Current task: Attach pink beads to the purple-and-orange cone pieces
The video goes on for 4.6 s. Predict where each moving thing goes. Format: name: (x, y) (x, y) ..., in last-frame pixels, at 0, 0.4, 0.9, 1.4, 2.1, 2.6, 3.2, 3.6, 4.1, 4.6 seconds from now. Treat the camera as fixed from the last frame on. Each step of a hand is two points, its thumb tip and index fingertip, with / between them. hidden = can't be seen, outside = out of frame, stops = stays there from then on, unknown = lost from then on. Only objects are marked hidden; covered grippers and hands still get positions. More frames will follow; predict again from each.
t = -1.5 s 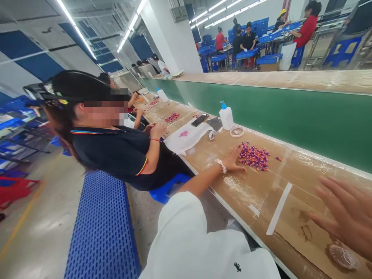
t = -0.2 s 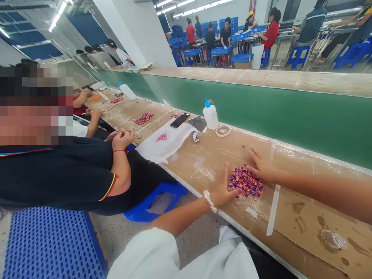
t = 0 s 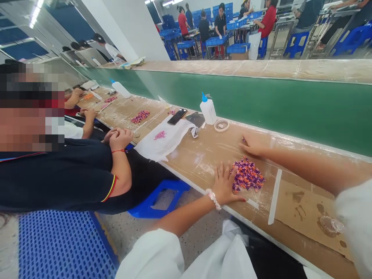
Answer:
left hand: (246, 203)/(235, 166) (257, 205)/(250, 171) (257, 211)/(251, 179) (256, 198)/(254, 173) (254, 193)/(249, 169) (257, 189)/(260, 176) (266, 189)/(262, 181) (328, 197)/(319, 188) (324, 183)/(317, 183) (322, 186)/(319, 188)
right hand: (238, 145)/(239, 132) (242, 161)/(236, 157) (275, 179)/(267, 155) (337, 197)/(338, 187) (274, 188)/(269, 185) (262, 185)/(261, 178) (264, 184)/(262, 178) (317, 191)/(315, 196) (361, 182)/(354, 177) (331, 199)/(335, 176)

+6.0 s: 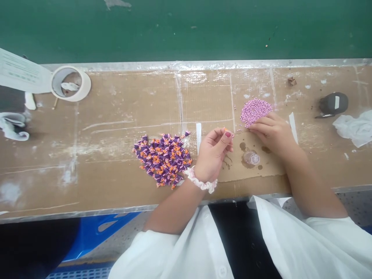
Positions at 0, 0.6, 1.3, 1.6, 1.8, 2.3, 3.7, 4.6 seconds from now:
purple-and-orange cone piece: (228, 133) (249, 147) (261, 158) (260, 157) (260, 159) (263, 156) (257, 156) (261, 161)
left hand: (234, 131)/(229, 136) (251, 149)/(253, 142) (265, 163)/(262, 165) (263, 163)/(258, 166) (266, 163)/(260, 167) (264, 167)/(264, 166) (263, 159)/(258, 154) (264, 163)/(259, 162)
right hand: (253, 127)/(249, 132) (270, 143)/(271, 145) (261, 162)/(264, 162) (261, 160)/(265, 163) (261, 162)/(264, 165) (267, 162)/(273, 168) (267, 159)/(273, 162) (261, 162)/(267, 169)

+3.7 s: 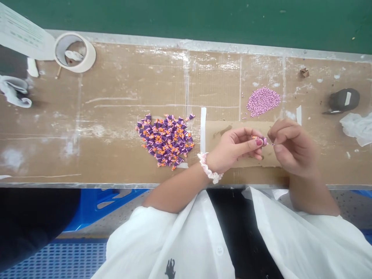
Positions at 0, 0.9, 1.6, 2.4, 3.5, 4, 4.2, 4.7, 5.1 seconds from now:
purple-and-orange cone piece: (261, 141) (264, 147) (241, 115) (224, 105) (228, 98) stops
purple-and-orange cone piece: hidden hidden hidden hidden (208, 104) (250, 134) (252, 136) (257, 137) (259, 139)
left hand: (267, 142)/(262, 140) (268, 146)/(262, 148) (248, 119)/(240, 118) (224, 107)/(228, 104) (209, 104)/(209, 105) (255, 134)/(255, 134) (260, 137)/(255, 139) (264, 136)/(261, 140) (263, 139)/(262, 140)
right hand: (271, 146)/(277, 148) (264, 149)/(270, 154) (282, 133)/(287, 133) (270, 132)/(272, 133) (249, 112)/(246, 116) (256, 134)/(255, 136) (258, 135)/(256, 138) (261, 137)/(265, 137) (262, 137)/(264, 142)

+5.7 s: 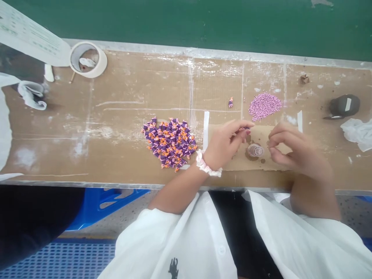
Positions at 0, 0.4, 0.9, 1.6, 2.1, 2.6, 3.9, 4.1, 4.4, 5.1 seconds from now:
purple-and-orange cone piece: (247, 131) (244, 126) (260, 148) (256, 151) (256, 154) (255, 150) (222, 100) stops
left hand: (252, 131)/(255, 129) (253, 128)/(245, 126) (267, 147)/(259, 149) (270, 154)/(252, 153) (270, 154)/(252, 153) (269, 148)/(252, 150) (262, 130)/(259, 130) (262, 133)/(257, 135) (265, 132)/(256, 134) (260, 132)/(255, 138)
right hand: (267, 147)/(272, 152) (260, 152)/(266, 156) (265, 149)/(269, 153) (261, 154)/(263, 159) (261, 154)/(264, 160) (260, 149)/(262, 155) (261, 127)/(262, 130) (260, 132)/(261, 136) (261, 134)/(262, 135) (258, 135)/(261, 138)

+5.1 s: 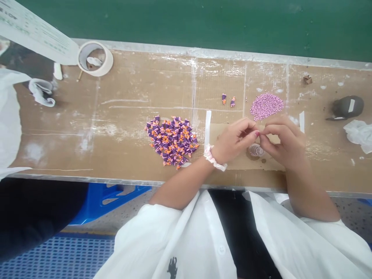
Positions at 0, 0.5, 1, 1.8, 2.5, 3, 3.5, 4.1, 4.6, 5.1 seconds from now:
purple-and-orange cone piece: hidden hidden hidden (242, 129) (260, 149) (259, 151) (224, 107) (213, 104) stops
left hand: (260, 131)/(256, 137) (266, 136)/(260, 140) (188, 121)/(180, 123) (250, 124)/(238, 131) (268, 143)/(256, 147) (271, 146)/(255, 150) (227, 102)/(224, 96) (235, 113)/(239, 112) (236, 117)/(240, 116) (264, 134)/(264, 134)
right hand: (259, 134)/(262, 138) (262, 136)/(267, 142) (265, 151)/(270, 156) (270, 146)/(277, 151) (263, 149)/(266, 155) (262, 151)/(264, 157) (267, 123)/(265, 124) (264, 120)/(263, 123) (267, 121)/(264, 125) (276, 125)/(275, 127)

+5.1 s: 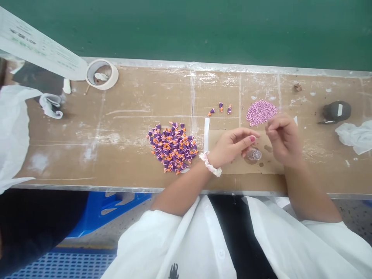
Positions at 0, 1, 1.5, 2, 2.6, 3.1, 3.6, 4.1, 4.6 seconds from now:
left hand: (258, 138)/(260, 139) (263, 148)/(255, 149) (262, 148)/(254, 151) (261, 152)/(259, 154) (254, 151)/(258, 153) (250, 139)/(248, 142) (256, 151)/(255, 154) (250, 146)/(249, 142) (185, 133)/(182, 135)
right hand: (269, 130)/(269, 132) (260, 147)/(262, 148) (258, 150)/(255, 153) (260, 152)/(263, 157) (259, 151)/(260, 154) (266, 147)/(271, 151) (258, 151)/(262, 154) (264, 149)/(268, 154) (267, 144)/(263, 150)

